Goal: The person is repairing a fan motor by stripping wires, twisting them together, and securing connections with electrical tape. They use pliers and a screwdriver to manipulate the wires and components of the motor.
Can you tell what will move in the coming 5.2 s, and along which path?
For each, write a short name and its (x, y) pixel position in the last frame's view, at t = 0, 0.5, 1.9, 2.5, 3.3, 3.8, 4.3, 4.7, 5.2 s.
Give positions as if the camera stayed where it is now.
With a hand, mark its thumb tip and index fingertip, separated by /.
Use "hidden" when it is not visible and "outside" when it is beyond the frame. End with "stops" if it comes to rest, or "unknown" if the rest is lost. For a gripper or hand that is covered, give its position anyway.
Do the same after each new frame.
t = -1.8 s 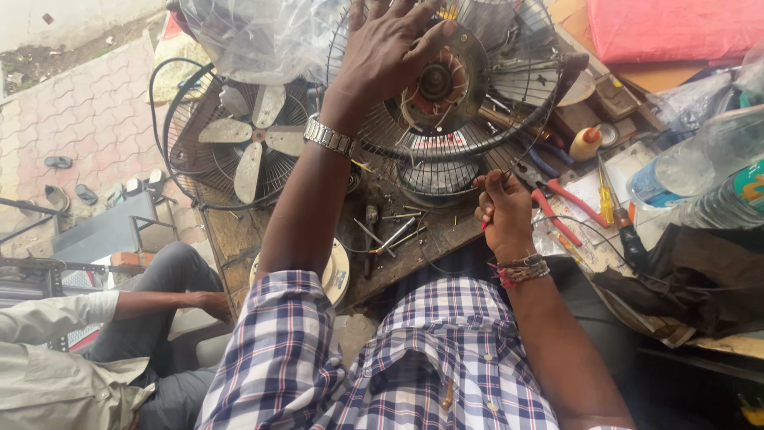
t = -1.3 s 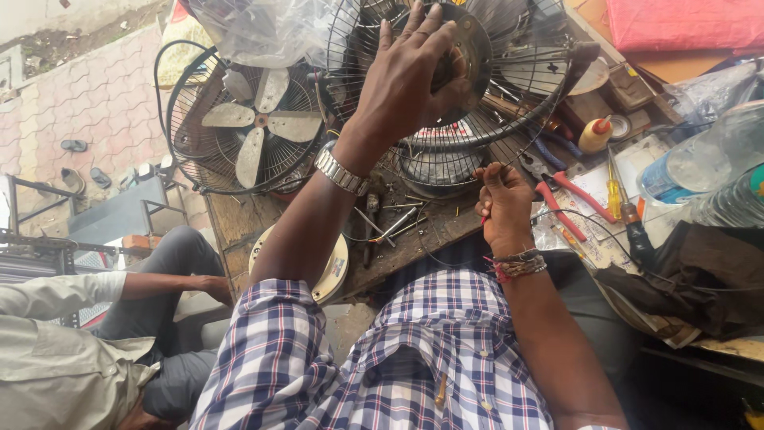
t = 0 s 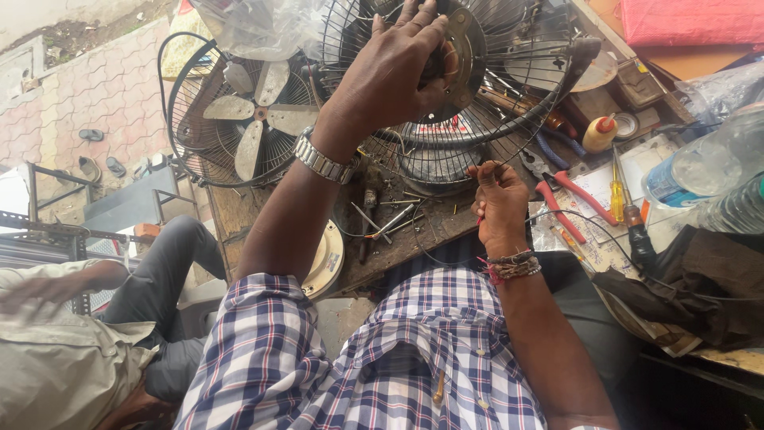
pink-handled utility knife: (483, 213) (482, 211) (482, 211) (474, 243) hidden hidden hidden hidden hidden
left hand: (436, 82)/(444, 21) (431, 76)/(439, 56) (419, 67)/(436, 20) (419, 127)/(425, 119) (420, 130)/(425, 125) (428, 137)/(431, 129) (434, 139)/(436, 129) stops
right hand: (489, 153)/(481, 158) (487, 151)/(480, 158) (490, 151)/(481, 157) (470, 198)/(472, 193) (430, 141)/(427, 138) (449, 150)/(448, 145) (449, 146)/(449, 143) (446, 144)/(446, 146) (440, 146)/(443, 143)

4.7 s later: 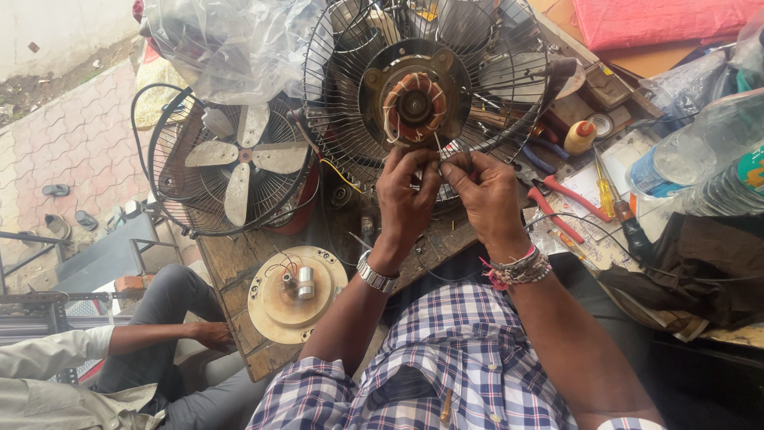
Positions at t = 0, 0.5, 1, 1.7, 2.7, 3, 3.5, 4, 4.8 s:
pink-handled utility knife: hidden hidden hidden hidden (480, 162) (473, 148) (468, 140) (471, 140) (463, 142)
right hand: (444, 169)/(444, 170) (439, 171)/(441, 168) (438, 171)/(438, 168) (444, 172)/(446, 168) (446, 159)/(448, 156) (442, 150)/(443, 151) (442, 141)/(442, 144) (449, 143)/(445, 144) (438, 149)/(438, 151)

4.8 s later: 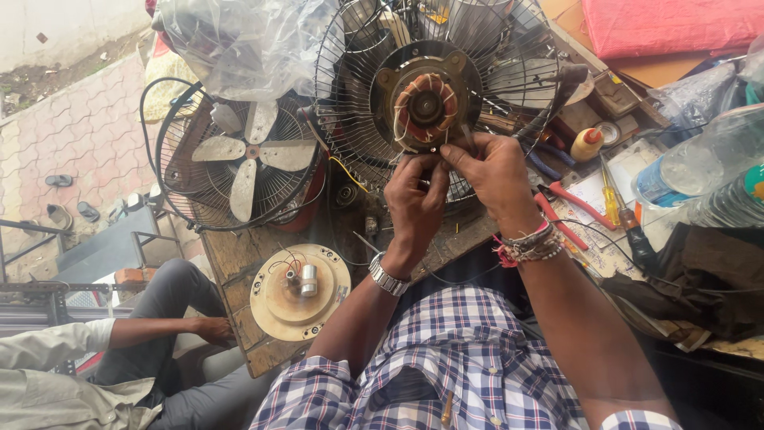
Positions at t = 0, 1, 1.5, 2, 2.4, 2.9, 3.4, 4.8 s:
pink-handled utility knife: (470, 143) (486, 152) (472, 141) (473, 135) (471, 133) (477, 149) (487, 144) (473, 157)
left hand: (444, 163)/(442, 161) (421, 172)/(430, 167) (429, 166)/(437, 160) (433, 162)/(440, 159) (428, 158)/(435, 157) (439, 167)/(440, 162) stops
right hand: (445, 150)/(445, 152) (459, 154)/(460, 152) (441, 144)/(442, 145) (445, 140)/(447, 146) (448, 137)/(447, 143) (446, 158)/(447, 156) (465, 145)/(464, 136) (479, 163)/(471, 148)

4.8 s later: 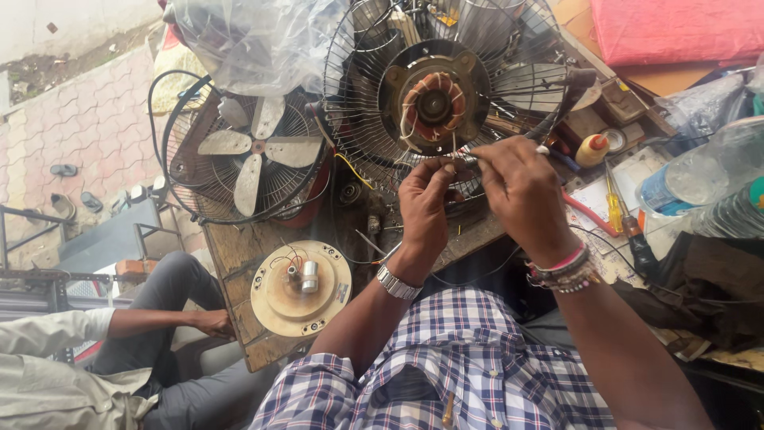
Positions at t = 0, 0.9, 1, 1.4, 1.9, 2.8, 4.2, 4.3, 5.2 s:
pink-handled utility knife: (477, 159) (481, 138) (480, 138) (477, 138) (477, 137) (476, 136) (476, 135) (477, 137) (471, 166)
right hand: (484, 165)/(476, 149) (456, 143)/(454, 148) (454, 142)/(453, 147) (454, 141)/(451, 147) (454, 142)/(452, 146) (453, 141)/(453, 147) (454, 143)/(452, 144) (454, 141)/(452, 142) (466, 172)/(467, 159)

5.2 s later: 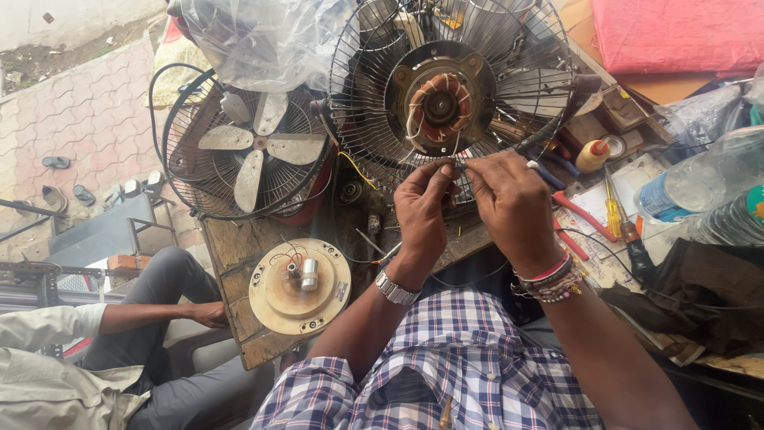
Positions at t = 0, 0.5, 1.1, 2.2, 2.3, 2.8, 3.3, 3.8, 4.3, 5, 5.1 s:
left hand: (446, 169)/(452, 162) (446, 169)/(451, 163) (425, 170)/(445, 157) (453, 138)/(465, 133) stops
right hand: (469, 173)/(470, 159) (467, 173)/(468, 162) (472, 167)/(472, 155) (479, 176)/(476, 158) (480, 179)/(475, 157) (479, 180)/(475, 161) (478, 181)/(474, 157) (476, 183)/(473, 160) (475, 184)/(471, 163) (478, 186)/(472, 166) (482, 184)/(476, 161)

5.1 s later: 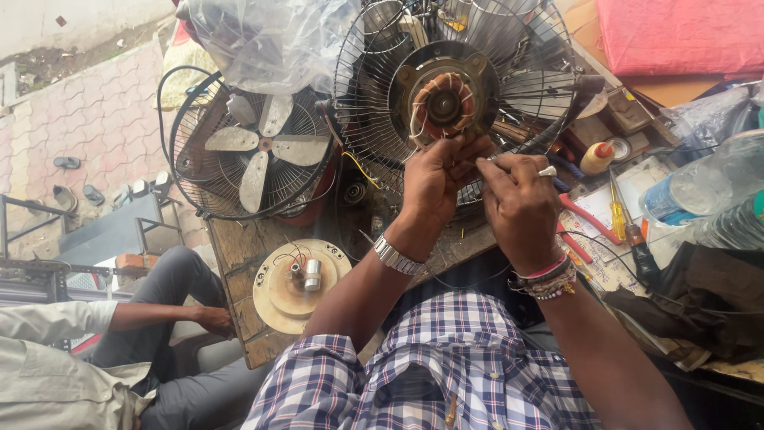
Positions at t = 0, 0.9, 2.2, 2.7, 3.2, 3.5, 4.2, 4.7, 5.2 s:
pink-handled utility knife: (485, 161) (481, 166) (507, 315) (506, 319) (504, 322) (506, 322) (453, 233) stops
yellow wire piece with sleeve: (361, 168) (361, 168) (361, 168) (365, 173) (383, 196) (376, 187) (412, 209) (435, 199) (438, 172)
left hand: (453, 139)/(471, 135) (454, 137)/(471, 133) (347, 200)/(345, 199) (359, 177)/(359, 165) (386, 216)/(389, 209) (392, 183)/(379, 169) (417, 197)/(417, 189) (440, 193)/(441, 183) (435, 172)/(444, 155)
right hand: (486, 185)/(480, 162) (476, 184)/(473, 164) (496, 302)/(495, 288) (496, 305)/(495, 295) (492, 306)/(490, 295) (493, 296)/(493, 286) (455, 218)/(464, 197) (465, 186)/(464, 186) (457, 164)/(476, 157)

